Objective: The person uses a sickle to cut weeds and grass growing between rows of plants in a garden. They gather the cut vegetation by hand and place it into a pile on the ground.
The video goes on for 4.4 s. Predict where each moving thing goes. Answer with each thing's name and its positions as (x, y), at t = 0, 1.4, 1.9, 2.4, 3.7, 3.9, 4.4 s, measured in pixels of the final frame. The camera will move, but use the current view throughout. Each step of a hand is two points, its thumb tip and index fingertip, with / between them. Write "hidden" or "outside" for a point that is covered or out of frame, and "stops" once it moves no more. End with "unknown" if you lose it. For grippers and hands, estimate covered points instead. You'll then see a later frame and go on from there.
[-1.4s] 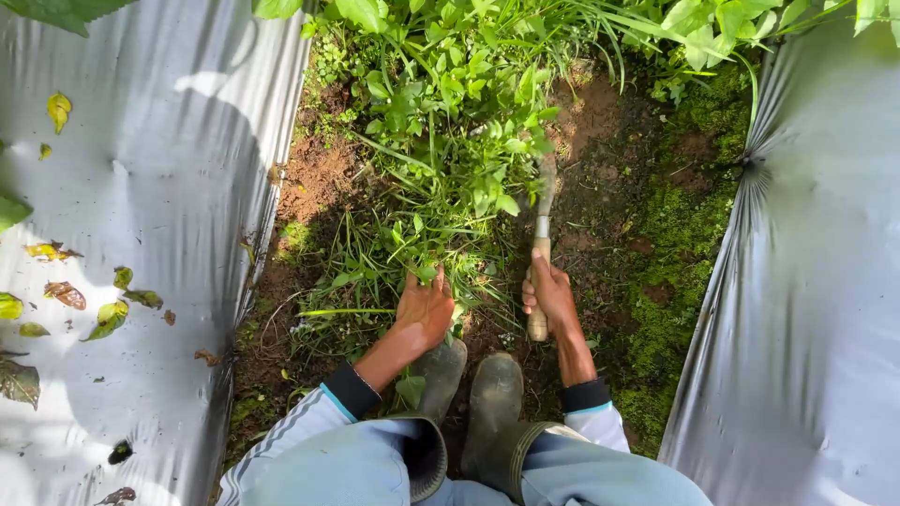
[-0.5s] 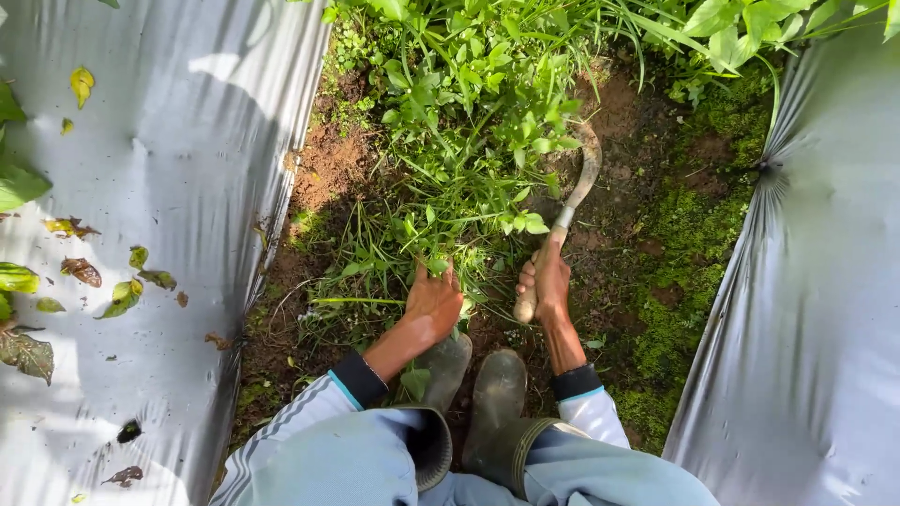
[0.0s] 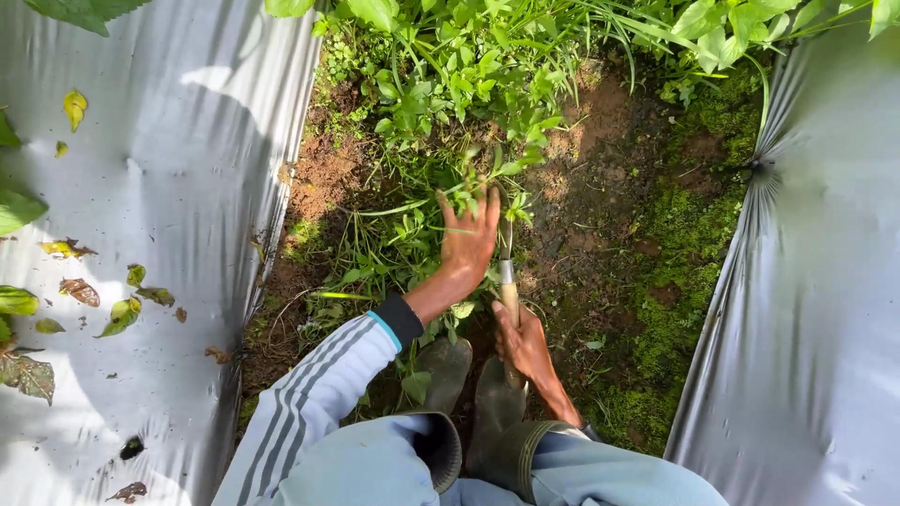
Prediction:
sickle with wooden handle: (506, 267) (545, 230) (531, 222) (494, 279) (593, 273) (571, 272) (516, 235)
bunch of cut weeds and grass: (415, 253) (424, 255) (419, 258) (402, 272) (417, 264) (414, 259) (397, 265)
left hand: (467, 245)/(497, 195) (409, 232)/(420, 215) (401, 239)/(405, 253) (360, 296)/(362, 309) (450, 306)/(475, 270) (425, 301)/(454, 268) (433, 311)/(418, 264)
right hand: (494, 302)/(498, 326) (517, 275)/(520, 277) (507, 270)/(507, 272) (500, 337)/(503, 340) (580, 292)/(556, 313) (565, 294)/(544, 321) (515, 256)/(498, 290)

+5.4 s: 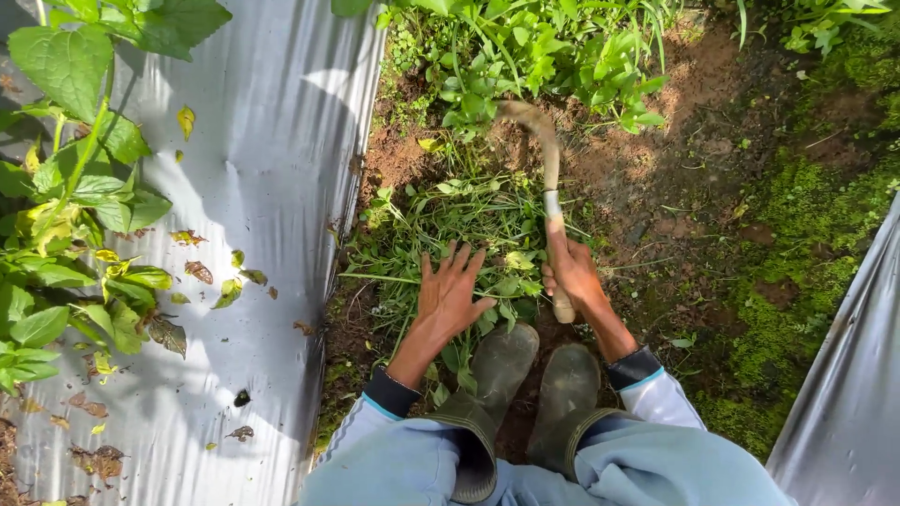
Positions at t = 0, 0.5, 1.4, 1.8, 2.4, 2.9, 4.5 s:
sickle with wooden handle: (551, 202) (560, 209) (553, 182) (539, 183) (554, 194) (564, 208) (605, 295)
left hand: (495, 300)/(481, 251) (494, 299)/(481, 252) (495, 301)/(483, 255) (496, 301)/(483, 255) (496, 304)/(484, 256) (500, 298)/(484, 254) (498, 301)/(510, 241)
right hand: (554, 227)/(544, 262) (560, 235)/(551, 267) (553, 211)/(552, 243) (545, 216)/(547, 250) (553, 223)/(552, 256) (567, 238)/(557, 269) (598, 342)/(601, 346)

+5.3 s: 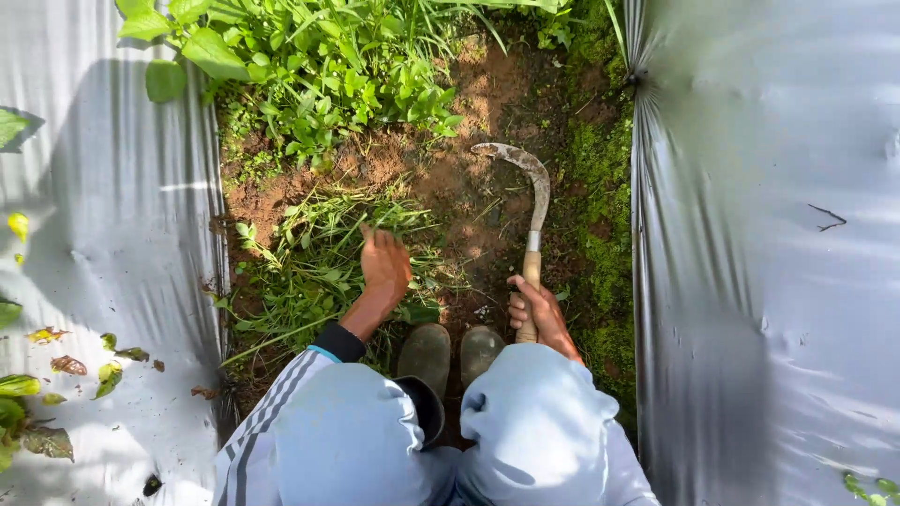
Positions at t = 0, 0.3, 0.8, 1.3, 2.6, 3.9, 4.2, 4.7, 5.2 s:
sickle with wooden handle: (534, 239) (541, 234) (531, 195) (498, 161) (454, 175) (448, 161) (431, 170) (431, 151) (435, 153)
bunch of cut weeds and grass: (335, 267) (333, 267) (323, 277) (323, 277) (359, 272) (352, 273) (350, 269) stops
left hand: (396, 259)/(389, 244) (400, 261)/(391, 257) (459, 211)/(457, 220) (437, 159)/(429, 163) (335, 195)/(342, 204) (322, 230)/(324, 233) (346, 218)/(335, 202) (375, 253)/(362, 229) (376, 257)/(357, 234)
right hand: (516, 278)/(508, 280) (524, 277)/(520, 293) (512, 241)/(520, 255) (482, 203)/(492, 224) (461, 198)/(465, 229) (454, 196)/(453, 222) (447, 194)/(448, 220) (437, 185)/(442, 216) (440, 180)/(451, 207)

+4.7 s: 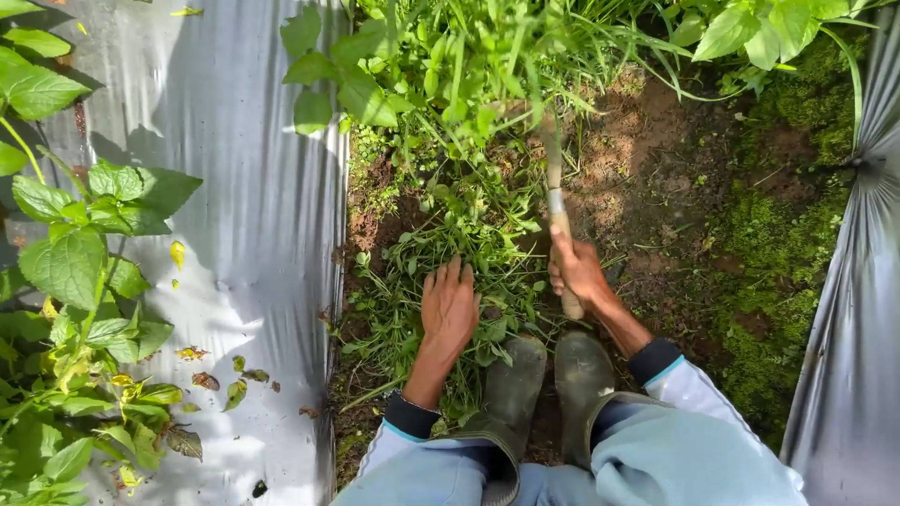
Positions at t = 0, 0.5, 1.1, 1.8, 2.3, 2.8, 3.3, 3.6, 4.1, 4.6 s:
sickle with wooden handle: (554, 200) (558, 202) (543, 210) (564, 230) (569, 204) (565, 225) (556, 215) (568, 216) (557, 249) (579, 221)
left hand: (476, 301)/(466, 273) (476, 303)/(460, 276) (464, 298)/(457, 278) (466, 301)/(458, 281) (464, 301)/(458, 287) (466, 300)/(461, 291) (466, 303)/(462, 293) (461, 309)/(460, 302) (461, 314)/(459, 307) (459, 314)/(460, 310)
right hand: (555, 239)/(553, 270) (560, 234)/(565, 262) (548, 244)/(556, 273) (571, 259)/(566, 290) (571, 244)/(563, 273) (570, 251)/(566, 284) (561, 250)/(558, 279) (568, 249)/(563, 283) (571, 274)/(575, 306) (576, 258)/(574, 291)

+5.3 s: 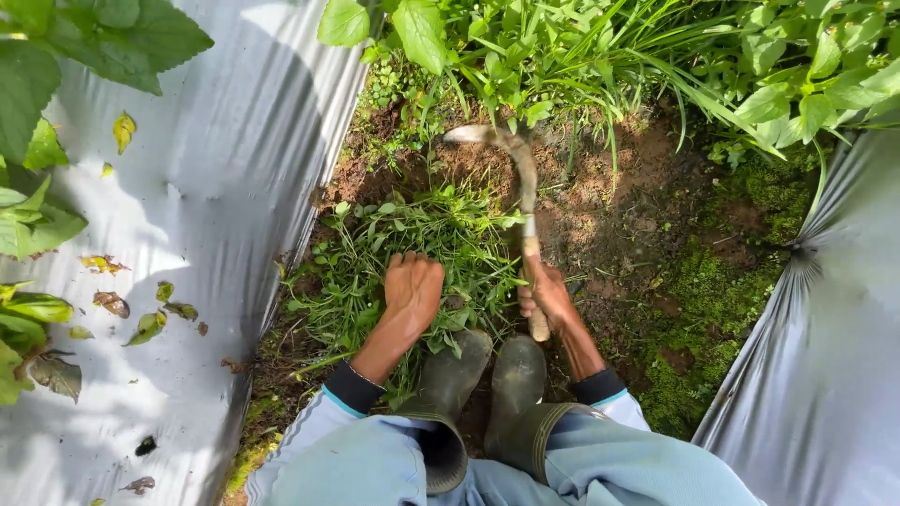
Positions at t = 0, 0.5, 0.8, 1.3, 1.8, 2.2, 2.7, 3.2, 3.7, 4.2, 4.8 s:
sickle with wooden handle: (529, 224) (580, 249) (664, 234) (633, 226) (668, 206) (639, 203) (655, 184) (627, 207) (647, 179) (627, 189) (633, 168)
bunch of cut weeds and grass: (408, 274) (417, 285) (417, 299) (455, 281) (421, 270) (412, 263) (414, 264) (410, 269) (399, 266) stops
left hand: (426, 281)/(428, 279) (439, 268)/(447, 223) (406, 270)/(418, 245) (478, 288)/(467, 239) (501, 278)/(500, 233) (479, 292)/(476, 246) (482, 292)/(478, 243) (485, 285)/(468, 248) (458, 277)/(457, 254) (461, 283)/(459, 265) (459, 286)/(461, 263)
right hand: (529, 256)/(522, 286) (580, 282)/(562, 303) (644, 261)/(617, 269) (627, 251)/(602, 272) (645, 226)/(612, 244) (627, 223)/(597, 241) (630, 210)/(601, 226) (621, 222)/(591, 243) (627, 201)/(598, 224) (621, 201)/(592, 228) (621, 194)/(592, 218)

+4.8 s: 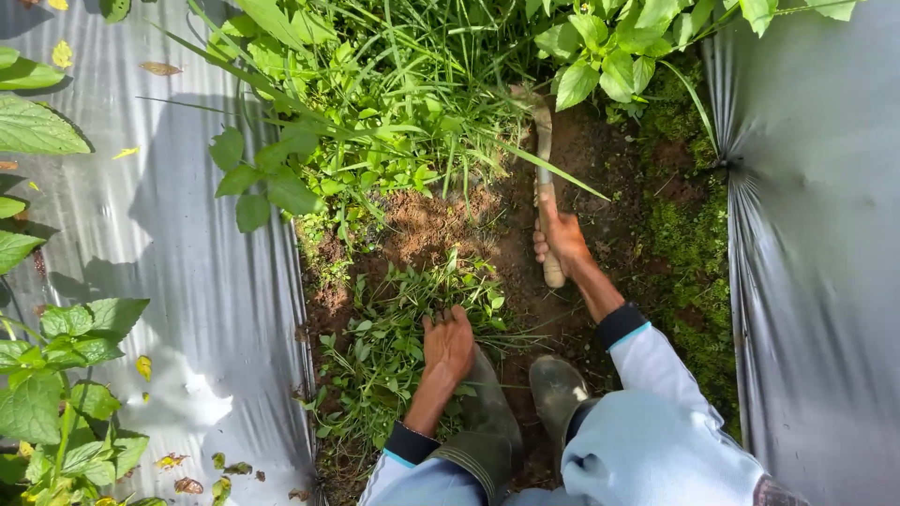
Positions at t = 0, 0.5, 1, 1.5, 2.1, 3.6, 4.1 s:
sickle with wooden handle: (544, 174) (551, 204) (556, 176) (566, 181) (567, 239) (574, 217) (527, 236)
left hand: (466, 339)/(459, 318) (465, 342)/(465, 336) (464, 344)/(462, 339) (466, 346)/(461, 339) (462, 347)/(462, 347) (466, 345)/(463, 336) (466, 342)/(465, 334)
right hand: (545, 201)/(536, 232) (553, 226)/(544, 255) (554, 205)/(544, 237) (564, 207)/(551, 237) (561, 269)/(558, 298) (559, 242)/(547, 272) (540, 251)/(539, 283)

